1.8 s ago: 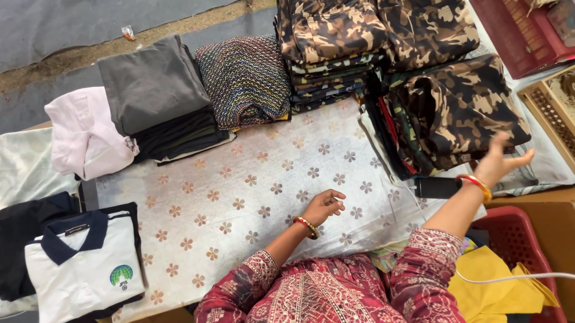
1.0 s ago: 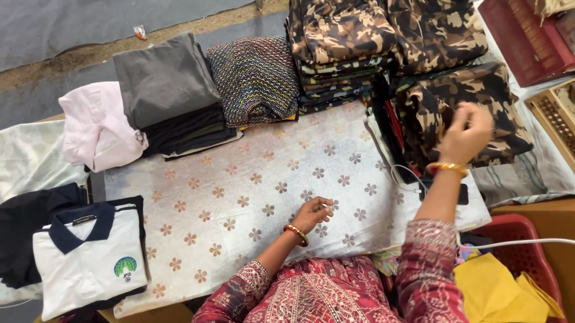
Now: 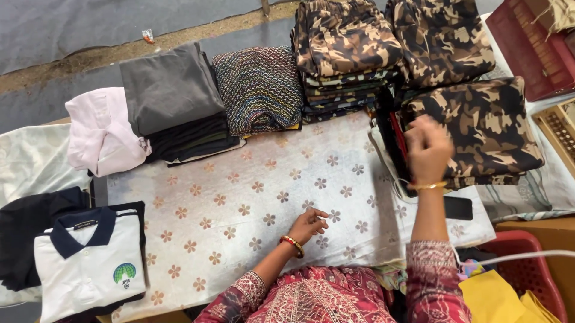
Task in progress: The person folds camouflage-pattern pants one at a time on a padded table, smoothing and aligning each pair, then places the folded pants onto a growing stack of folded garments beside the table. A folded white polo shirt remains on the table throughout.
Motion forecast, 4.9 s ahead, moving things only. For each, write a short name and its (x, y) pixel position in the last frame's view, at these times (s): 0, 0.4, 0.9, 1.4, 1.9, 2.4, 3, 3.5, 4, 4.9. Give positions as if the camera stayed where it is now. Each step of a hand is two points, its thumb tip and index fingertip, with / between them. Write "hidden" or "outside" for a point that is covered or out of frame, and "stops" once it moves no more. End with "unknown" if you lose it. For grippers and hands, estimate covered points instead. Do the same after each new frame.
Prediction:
folded brown camouflage pants: (478, 128) (475, 127) (480, 125) (485, 124) (483, 121) (475, 121) (454, 128) (454, 128) hidden hidden
left hand: (323, 221)/(326, 217) (320, 224)/(323, 219) (317, 229)/(320, 225) (313, 227)/(316, 224) (312, 228)/(315, 223) (312, 232)/(315, 226) (304, 233)/(306, 228) (161, 286)/(161, 280) outside outside
right hand: (410, 130)/(415, 122) (433, 105)/(460, 89) (433, 108)/(474, 81) (436, 103)/(472, 77) (436, 102)/(468, 78) (388, 129)/(414, 100) (320, 194)/(319, 176) (307, 228)/(305, 208) stops

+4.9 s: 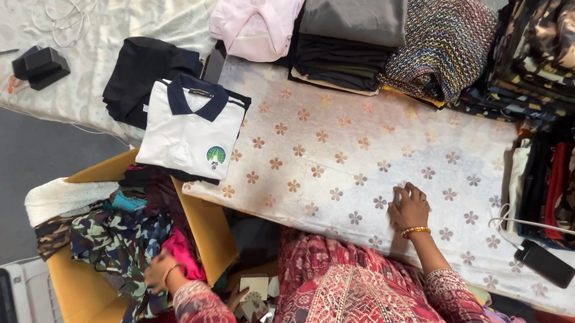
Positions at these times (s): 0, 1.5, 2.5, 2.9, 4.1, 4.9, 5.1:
green and navy camouflage pants: (124, 249) (120, 216) (142, 223) (151, 238) (387, 172) (387, 181) (437, 158)
left hand: (168, 249)/(163, 256) (138, 249)/(146, 252) (136, 227)/(139, 226) (162, 215)/(171, 217) (332, 210)/(331, 193) (347, 149)/(344, 156) (367, 112)/(368, 115)
right hand: (390, 204)/(395, 187) (399, 204)/(399, 196) (392, 182)/(398, 177) (390, 182)/(393, 178) (419, 174)/(416, 167) (404, 172)/(411, 162) (496, 155)/(511, 142)

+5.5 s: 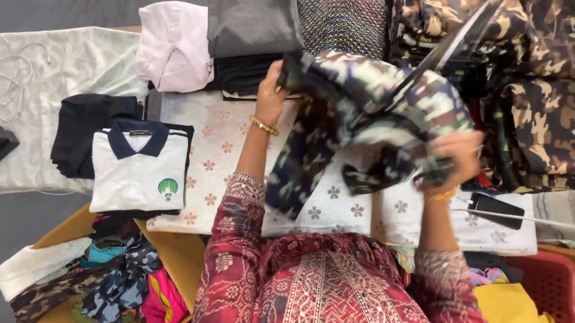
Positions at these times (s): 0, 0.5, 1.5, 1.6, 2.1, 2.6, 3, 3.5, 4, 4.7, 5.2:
green and navy camouflage pants: (368, 112) (351, 146) (356, 144) (352, 144) (347, 141) (320, 157) (243, 172) (269, 134) (255, 159) (263, 170) (264, 170)
left hand: (288, 80)/(293, 71) (278, 151)/(262, 144) (286, 158)/(284, 149) (295, 168)/(291, 159) (301, 184)/(294, 168) (207, 172)/(200, 166) (109, 182)/(99, 181) (107, 142)/(97, 146) (119, 196)/(121, 181) (155, 210)/(135, 218) (144, 209)/(144, 212)
right hand: (448, 155)/(438, 148) (327, 224)/(318, 192) (308, 197)/(305, 193) (302, 188)/(301, 181) (291, 182)/(291, 170) (325, 187)/(317, 177) (331, 193)/(328, 183) (437, 134)/(435, 139) (361, 173)/(362, 165) (395, 162)/(416, 150) (404, 152)/(412, 143)

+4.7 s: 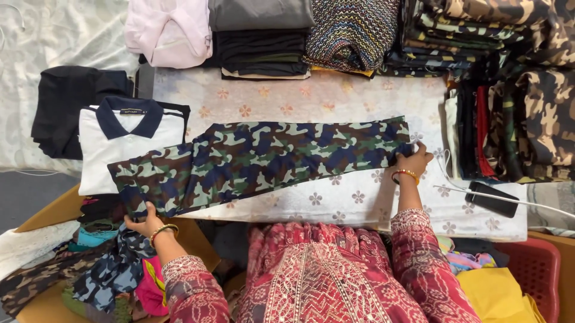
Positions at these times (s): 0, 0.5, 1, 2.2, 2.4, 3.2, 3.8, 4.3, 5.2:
green and navy camouflage pants: (261, 160) (262, 159) (261, 155) (268, 144) (262, 145) (257, 147) (265, 143) (296, 138) (302, 139)
left hand: (148, 202)/(127, 209) (136, 201)/(135, 203) (117, 174)/(111, 175) (273, 143)/(284, 140) (277, 145)/(276, 140) (241, 155)/(228, 148) (318, 143)/(304, 112) (263, 161)/(259, 148) (190, 174)/(193, 175)
right hand: (397, 154)/(419, 142) (407, 144)/(415, 136) (419, 123)/(423, 124) (312, 160)/(310, 148) (303, 170)/(302, 160) (320, 153)/(340, 138) (340, 164)/(364, 142) (417, 160)/(423, 157) (442, 105)/(456, 96)

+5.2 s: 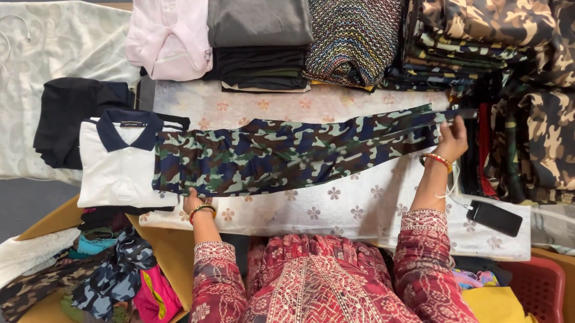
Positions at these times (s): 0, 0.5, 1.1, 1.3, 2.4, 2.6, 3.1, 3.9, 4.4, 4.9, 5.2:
green and navy camouflage pants: (301, 155) (302, 158) (301, 144) (302, 153) (274, 170) (257, 169) (252, 168) (337, 167) (326, 166) stops
left hand: (191, 187)/(194, 188) (194, 182)/(192, 190) (143, 162)/(153, 167) (153, 179)/(164, 180) (286, 181)/(295, 177) (263, 170)/(271, 171) (225, 175)/(215, 172) (306, 180)/(299, 171) (276, 176)/(269, 165) (263, 174)/(252, 151) (302, 173)/(304, 154)
right hand: (441, 123)/(456, 115) (418, 140)/(427, 134) (457, 136)/(469, 128) (448, 164)/(459, 157) (313, 191)/(318, 167) (296, 220)/(284, 201) (338, 184)/(350, 169) (408, 180)/(424, 167) (339, 193)/(348, 169) (315, 203)/(316, 179) (304, 193)/(303, 172)

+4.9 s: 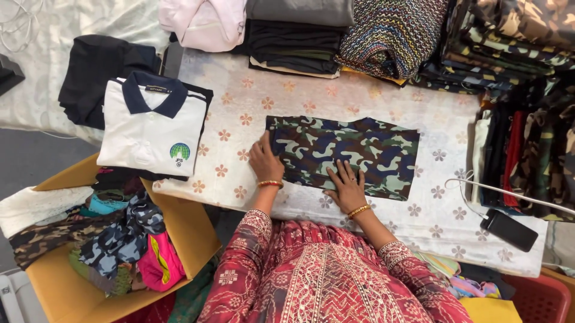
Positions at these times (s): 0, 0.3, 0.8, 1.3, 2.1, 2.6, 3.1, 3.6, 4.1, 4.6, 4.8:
green and navy camouflage pants: (341, 157) (340, 157) (340, 155) (339, 153) (338, 149) (338, 149) (334, 148) (332, 148) (336, 150) (336, 158) (338, 160)
left hand: (275, 157)/(266, 132) (314, 160)/(319, 141) (310, 161)/(307, 138) (310, 160)/(306, 137) (307, 158)/(304, 135) (306, 156)/(303, 136) (403, 141)/(407, 134) (408, 130)/(408, 128) (353, 177)/(360, 157) (274, 160)/(255, 142) (276, 157)/(255, 149)
right hand: (324, 191)/(328, 168) (314, 180)/(316, 159) (382, 166)/(397, 149) (384, 166)/(398, 151) (401, 192)/(408, 188) (401, 194)/(405, 194) (400, 196)/(404, 196) (401, 196)/(405, 197) (392, 187)/(402, 176) (386, 188)/(408, 173) (392, 183)/(406, 176)

